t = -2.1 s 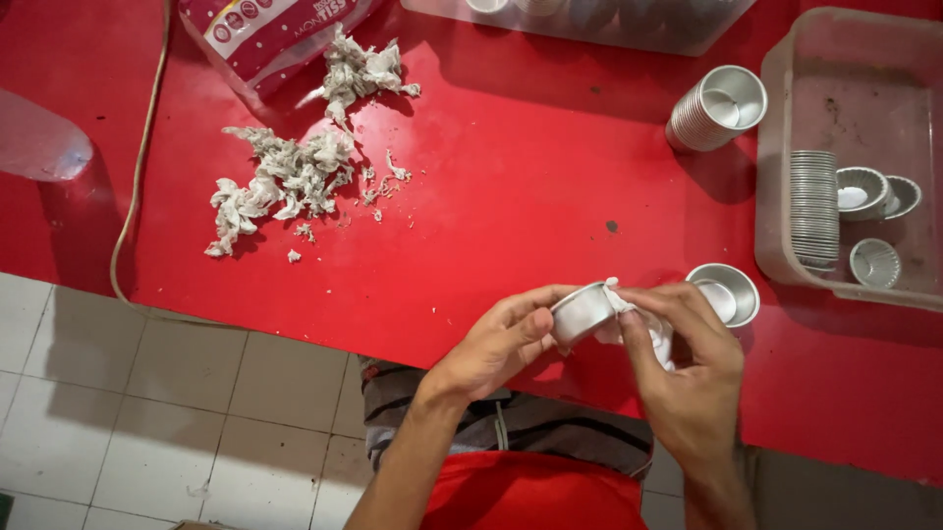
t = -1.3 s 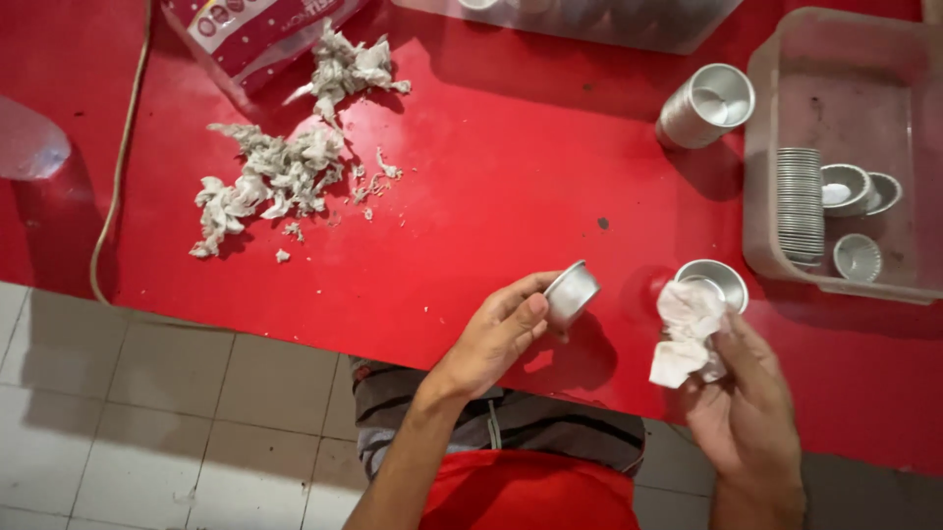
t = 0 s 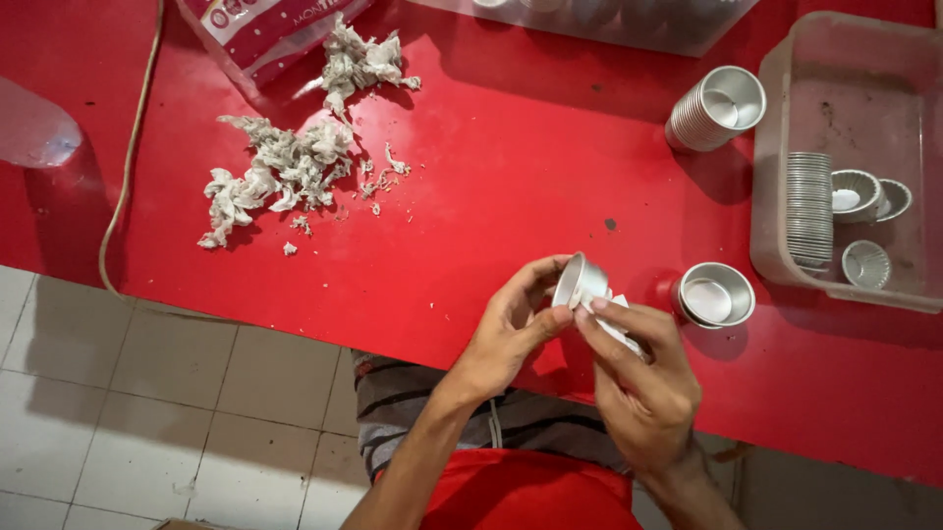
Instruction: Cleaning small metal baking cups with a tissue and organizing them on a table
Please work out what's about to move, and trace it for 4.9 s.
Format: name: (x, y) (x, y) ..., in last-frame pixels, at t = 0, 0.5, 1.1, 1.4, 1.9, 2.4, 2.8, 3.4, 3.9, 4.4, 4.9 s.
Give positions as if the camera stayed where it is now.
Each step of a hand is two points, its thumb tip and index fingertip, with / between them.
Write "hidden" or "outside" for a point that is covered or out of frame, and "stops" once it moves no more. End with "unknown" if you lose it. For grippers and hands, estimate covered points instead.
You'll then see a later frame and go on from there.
small smooth metal baking cup: (581, 286) (583, 295) (593, 334) (592, 355) (566, 370) (557, 346) (556, 357) stops
white tissue: (614, 319) (639, 332) (646, 345) (639, 374) (601, 360) (561, 345) (575, 334) (618, 374) (585, 346) (591, 361) (592, 385)
left hand: (567, 310)/(572, 262) (541, 304)/(601, 270) (611, 376)/(583, 294) (614, 410)/(601, 320) (540, 344)/(583, 353) (522, 317)/(562, 357) (526, 321)/(567, 356) (511, 328)/(567, 350) (521, 322)/(568, 341) stops
right hand: (598, 333)/(582, 316) (625, 320)/(627, 312) (636, 351)/(646, 341) (605, 350)/(607, 335) (574, 401)/(563, 407) (572, 408)/(539, 373) (581, 365)/(559, 356) (629, 373)/(603, 375) (595, 380)/(551, 344) (577, 362)/(567, 338) (552, 389)/(542, 388)

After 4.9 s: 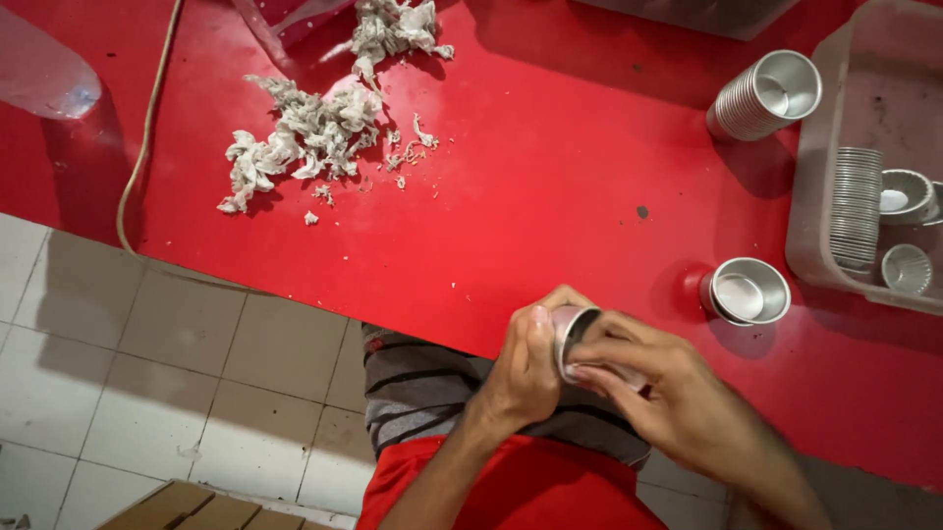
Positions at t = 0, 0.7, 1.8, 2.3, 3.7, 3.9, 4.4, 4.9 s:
small smooth metal baking cup: (576, 342) (579, 334) (566, 337) (568, 335) (563, 342) (556, 341) (575, 352) (592, 317)
white tissue: (619, 374) hidden (607, 314) (597, 307) (592, 403) (609, 390) (607, 400) (631, 334)
left hand: (546, 308)/(596, 329) (546, 302)/(594, 318) (531, 296)/(600, 293) (533, 299)/(584, 278) (515, 324)/(582, 315) (501, 329)/(567, 307) (539, 361)/(596, 316) (576, 350)/(571, 266)
right hand: (577, 375)/(566, 374) (602, 362)/(586, 339) (591, 327)/(588, 307) (582, 298)/(585, 299) (577, 393)/(565, 382) (617, 388)/(610, 382) (584, 388)/(574, 384) (643, 329)/(639, 307)

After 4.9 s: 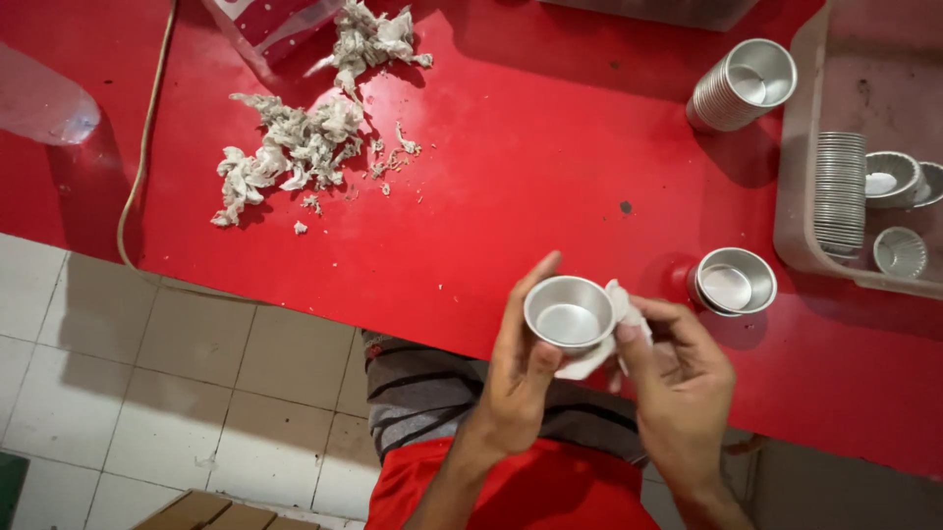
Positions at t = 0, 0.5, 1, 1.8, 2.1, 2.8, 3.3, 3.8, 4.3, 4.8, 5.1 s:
small smooth metal baking cup: (569, 314) (586, 302) (582, 341) (587, 337) (580, 346) (580, 344) (573, 343) (579, 348) (590, 370) (584, 331) (590, 323)
white tissue: (614, 330) (617, 348) (625, 359) (631, 369) (597, 374) (597, 400) (597, 376) (624, 350) (599, 329) (614, 362) (606, 397)
left hand: (549, 346)/(550, 264) (576, 333)/(566, 275) (591, 371)/(597, 306) (552, 342)/(589, 314) (556, 351)/(588, 340) (543, 333)/(578, 368) (542, 329)/(591, 364) (541, 326)/(593, 345) (570, 340)/(624, 376) (557, 338)/(587, 325) (581, 353)/(580, 300)
right hand: (626, 324)/(622, 303) (617, 351)/(617, 340) (618, 346)/(609, 330) (618, 360)/(619, 368) (610, 359)/(599, 341) (591, 405)/(591, 396) (593, 380)/(589, 379) (624, 328)/(610, 325) (611, 317)/(579, 329) (614, 342)/(602, 330) (604, 389)/(598, 390)

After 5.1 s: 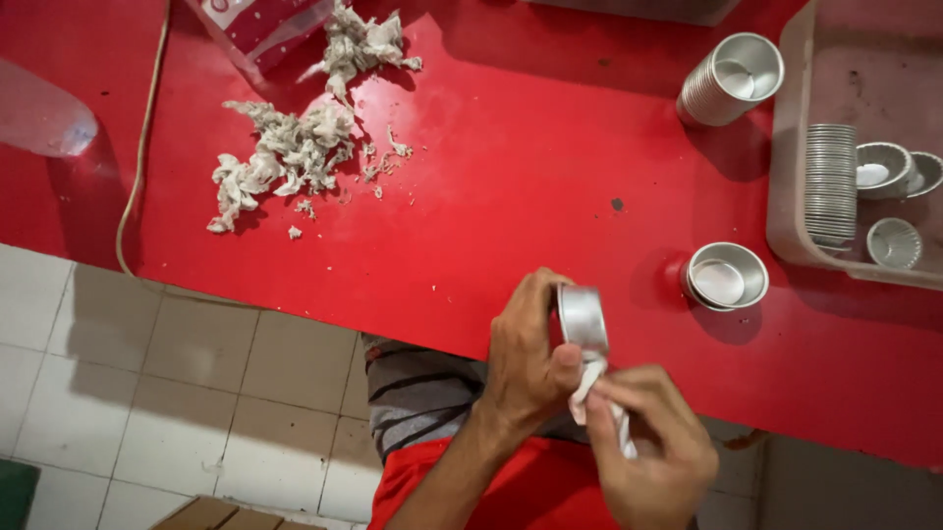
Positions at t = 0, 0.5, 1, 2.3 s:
small smooth metal baking cup: (581, 321) (585, 346) (562, 326) (596, 221)
white tissue: (598, 395) (653, 306) (631, 368) (615, 279)
left hand: (570, 351)/(573, 299) (565, 369)/(582, 333) (524, 317)/(577, 324) (594, 275)/(579, 162)
right hand: (597, 387)/(591, 388) (660, 285)/(663, 282) (633, 362)/(634, 354) (621, 312)/(630, 175)

